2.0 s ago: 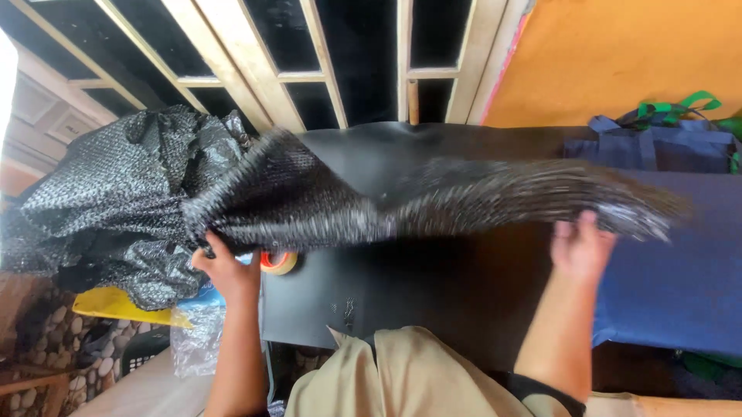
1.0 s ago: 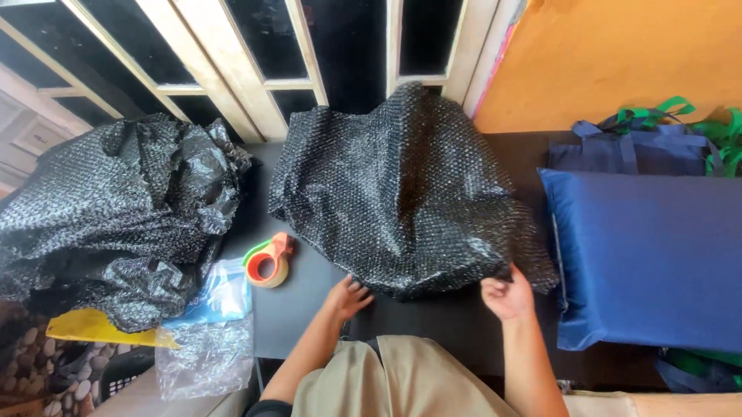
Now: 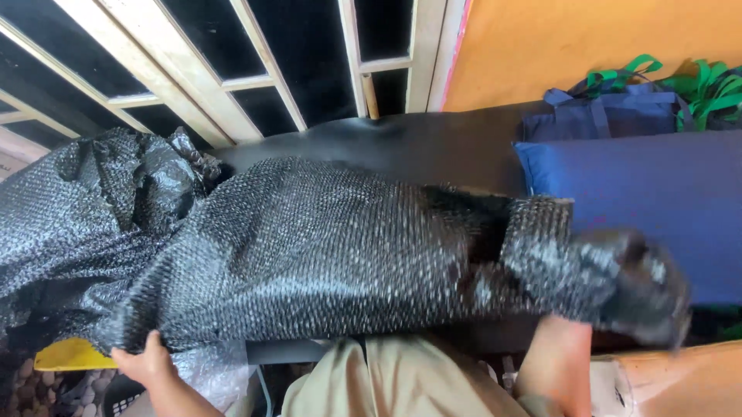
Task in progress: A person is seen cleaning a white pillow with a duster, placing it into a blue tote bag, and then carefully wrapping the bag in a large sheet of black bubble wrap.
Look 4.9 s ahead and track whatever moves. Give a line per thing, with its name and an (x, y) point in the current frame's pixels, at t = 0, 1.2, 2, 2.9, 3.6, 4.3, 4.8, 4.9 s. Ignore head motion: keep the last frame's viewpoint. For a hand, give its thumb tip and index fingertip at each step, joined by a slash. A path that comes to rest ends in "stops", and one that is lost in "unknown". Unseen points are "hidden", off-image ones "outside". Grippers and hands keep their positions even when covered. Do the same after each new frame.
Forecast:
large black bubble wrap sheet: (371, 255) (348, 236) (336, 248) (370, 242) (405, 227) (373, 218) stops
blue tote bag stuffed with a pillow: (655, 208) (655, 208) (655, 208) (684, 218) outside (667, 209) (619, 227) (612, 225)
left hand: (152, 331)/(121, 339) (190, 330)/(169, 341) (349, 327)/(327, 294) (344, 313)/(326, 281) (498, 236)/(483, 192) (446, 228)/(441, 229) (530, 248)/(485, 224) (530, 248)/(480, 221)
right hand: (576, 259)/(562, 237) (494, 269)/(506, 248) (464, 249)/(463, 253) (563, 218)/(580, 226) (722, 208)/outside (507, 221)/(513, 230) outside outside

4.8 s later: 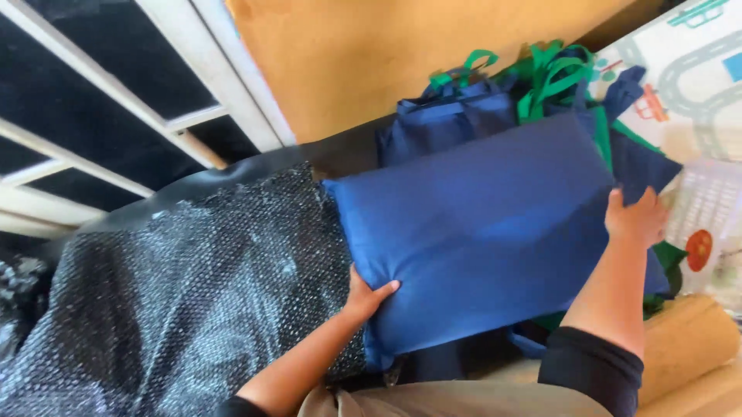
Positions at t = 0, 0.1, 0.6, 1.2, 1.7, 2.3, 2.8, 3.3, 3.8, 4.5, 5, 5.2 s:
large black bubble wrap sheet: (203, 301) (203, 301) (203, 301) (203, 301) (203, 301) (401, 286) (434, 263) (151, 344) (98, 391) (137, 367) (138, 368) (92, 399)
blue tote bag stuffed with a pillow: (481, 237) (476, 236) (498, 244) (197, 328) (134, 368) (243, 323) (329, 283) (343, 274) stops
left hand: (397, 283)/(358, 260) (396, 282)/(353, 258) (362, 290)/(340, 263) outside outside (135, 390)/(110, 376) (186, 355)/(181, 345) outside/(169, 401) outside outside outside/(108, 412) outside/(86, 391)
right hand: (614, 188)/(640, 190) (615, 190)/(624, 206) (665, 217)/(663, 227) (356, 284)/(363, 283) (364, 294)/(411, 281) (504, 258)/(507, 241) (471, 271)/(486, 260) outside/(211, 402) (248, 408)/(217, 391) (247, 409)/(211, 397) (252, 406)/(220, 389) (255, 404)/(224, 387)

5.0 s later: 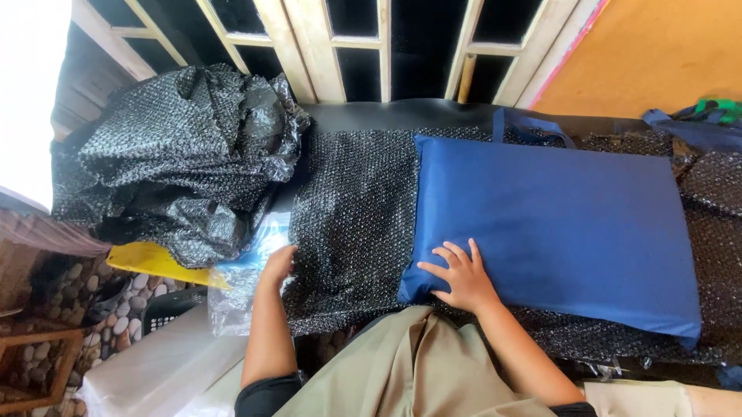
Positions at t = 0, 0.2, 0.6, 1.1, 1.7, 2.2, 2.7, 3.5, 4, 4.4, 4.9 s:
large black bubble wrap sheet: (357, 220) (367, 215) (364, 216) (364, 216) (364, 216) (364, 216) (364, 216) (364, 216) (344, 224) (342, 221) (690, 265)
blue tote bag stuffed with a pillow: (551, 229) (551, 229) (551, 229) (551, 229) (541, 231) (528, 223) (468, 226) (500, 230) (520, 231) stops
orange and green tape dispenser: hidden (308, 214) (301, 215) (250, 240) stops
left hand: (302, 246)/(298, 246) (322, 231)/(322, 216) (310, 241)/(312, 231) (261, 261)/(258, 250) (420, 237)/(401, 229) (420, 244)/(398, 233) (354, 243)/(343, 252) (344, 296)/(308, 285) (308, 297)/(278, 291) (307, 292)/(290, 285) (425, 304)/(427, 269)
right hand: (434, 292)/(421, 266) (435, 293)/(423, 266) (437, 293)/(423, 265) (434, 294)/(422, 267) (680, 257)/(703, 260) (686, 261)/(669, 277) (608, 256)/(598, 267) (658, 258)/(648, 274) (414, 310)/(408, 271) (406, 300)/(397, 266) (440, 255)/(435, 243)

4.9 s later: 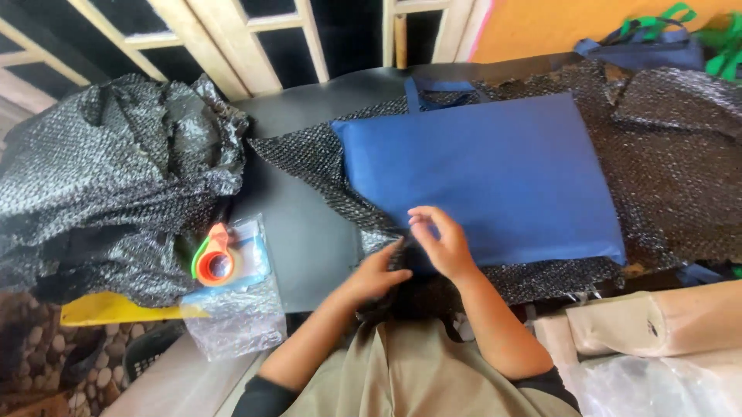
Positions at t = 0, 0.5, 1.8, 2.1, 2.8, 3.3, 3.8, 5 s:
large black bubble wrap sheet: (643, 185) (672, 174) (392, 214) (388, 214) (667, 133) (665, 122) (677, 117) (639, 165)
blue tote bag stuffed with a pillow: (481, 182) (481, 182) (481, 182) (481, 182) (481, 182) (481, 182) (481, 182) (432, 170)
left hand: (409, 276)/(403, 242) (426, 301)/(423, 265) (358, 324)/(348, 322) (359, 341)/(347, 324) (322, 143)/(332, 154) (343, 91)/(335, 96) (349, 114)/(337, 102) (342, 213)/(304, 200)
right hand: (413, 228)/(406, 216) (398, 247)/(394, 221) (411, 281)/(398, 220) (413, 282)/(399, 222) (399, 268)/(403, 221) (410, 244)/(407, 221) (421, 224)/(418, 223) (550, 185)/(548, 205)

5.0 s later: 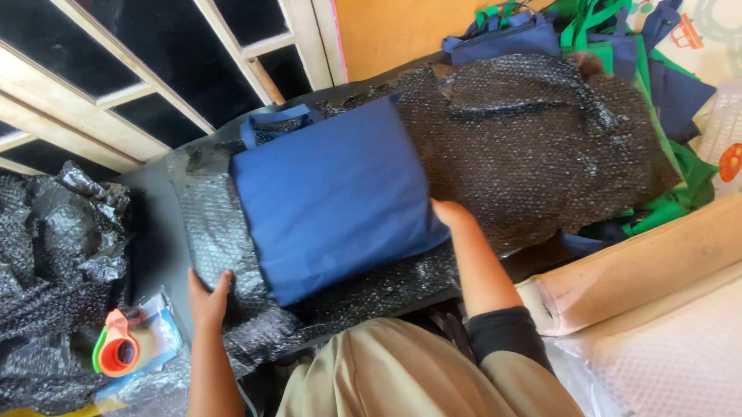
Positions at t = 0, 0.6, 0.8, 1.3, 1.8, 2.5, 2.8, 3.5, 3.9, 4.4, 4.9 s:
large black bubble wrap sheet: (475, 168) (493, 164) (492, 163) (458, 172) (322, 204) (296, 219) (299, 218) (299, 225) (300, 223) (291, 229) (295, 228)
blue tote bag stuffed with a pillow: (325, 199) (251, 121) stops
left hand: (230, 269)/(192, 265) (239, 265)/(207, 253) (238, 266)/(207, 254) (238, 266)/(205, 252) (237, 269)/(227, 252) (250, 286)/(250, 280) (255, 293)/(254, 285) (265, 300)/(241, 261) (253, 283)/(251, 269) (249, 283)/(243, 269) (154, 306)/(113, 303)
right hand: (424, 195)/(437, 211) (594, 186)/(624, 208) (599, 192)/(622, 216) (499, 181)/(496, 169) (338, 304)/(294, 288) (329, 317)/(330, 312) (390, 266)/(391, 277) (413, 290)/(421, 301) (401, 316)/(416, 323) (309, 256)/(314, 207) (282, 327)/(272, 310)

